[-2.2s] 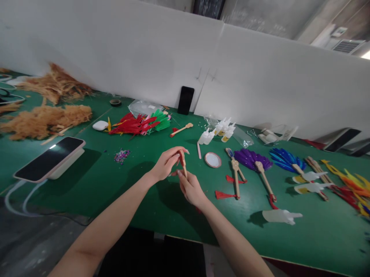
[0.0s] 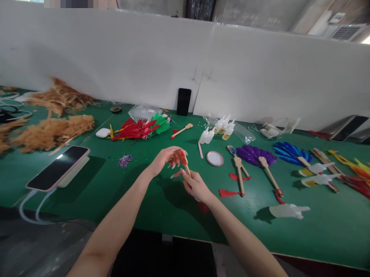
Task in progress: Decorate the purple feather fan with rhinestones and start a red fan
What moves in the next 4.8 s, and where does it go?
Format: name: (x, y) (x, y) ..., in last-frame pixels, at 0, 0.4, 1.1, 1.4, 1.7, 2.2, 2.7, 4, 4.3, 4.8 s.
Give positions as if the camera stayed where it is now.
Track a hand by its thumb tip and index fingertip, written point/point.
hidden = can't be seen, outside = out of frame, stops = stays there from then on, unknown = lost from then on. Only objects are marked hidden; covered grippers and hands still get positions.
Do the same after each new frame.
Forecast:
left hand: (176, 150)/(184, 154) (181, 154)/(182, 158) (178, 155)/(181, 159) (178, 156)/(182, 160) (178, 156)/(182, 160) (177, 158)/(182, 160) (176, 157)/(181, 158) (177, 160)/(181, 161) (177, 155)/(185, 157) (179, 161)/(183, 161)

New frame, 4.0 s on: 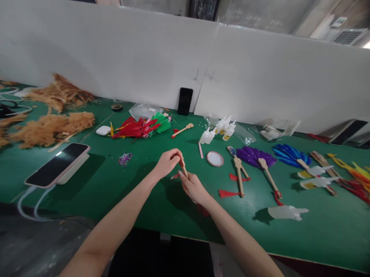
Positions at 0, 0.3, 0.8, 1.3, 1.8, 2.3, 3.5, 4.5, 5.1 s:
left hand: (178, 159)/(182, 160) (178, 154)/(185, 157) (179, 160)/(184, 160) (178, 158)/(184, 159) (186, 151)/(183, 156) (180, 149)/(185, 156) (182, 149)/(183, 158) (189, 154)/(187, 154) (182, 148)/(185, 157)

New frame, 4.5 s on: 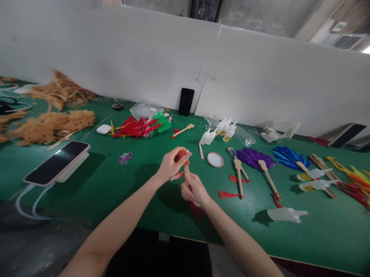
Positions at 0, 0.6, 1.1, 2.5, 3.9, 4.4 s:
left hand: (189, 154)/(188, 154) (183, 149)/(186, 157) (188, 154)/(190, 155) (188, 155)/(187, 156) (183, 149)/(183, 159) (185, 152)/(185, 159)
right hand: (186, 170)/(176, 179) (185, 172)/(176, 181) (187, 171)/(178, 181) (189, 168)/(182, 179) (188, 170)/(186, 179) (188, 170)/(186, 179)

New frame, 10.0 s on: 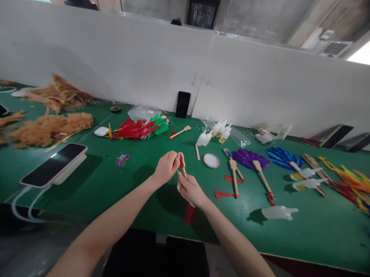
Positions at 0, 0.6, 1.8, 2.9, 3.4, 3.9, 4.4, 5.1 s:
wooden fan handle with red-stained head and red tassel: (185, 175) (187, 172) (202, 167) (191, 171) (190, 171) stops
left hand: (178, 156)/(177, 164) (176, 150)/(173, 160) (188, 171)/(182, 181) (184, 152)/(180, 162) (182, 156)/(181, 160) (179, 160)/(183, 161) (178, 163)/(182, 163) (181, 160)/(181, 162)
right hand: (179, 172)/(179, 185) (183, 168)/(181, 181) (194, 160)/(194, 171) (185, 169)/(187, 182) (182, 169)/(186, 182) (182, 172)/(187, 184) (181, 174)/(187, 184) (179, 170)/(186, 184)

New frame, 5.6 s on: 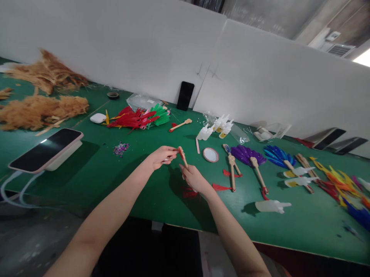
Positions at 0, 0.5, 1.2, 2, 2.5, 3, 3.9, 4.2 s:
left hand: (180, 154)/(181, 154) (177, 156)/(183, 156) (179, 154)/(182, 155) (178, 155)/(182, 155) (178, 154)/(183, 155) (179, 152)/(182, 156) (182, 143)/(179, 155) (180, 144)/(179, 155)

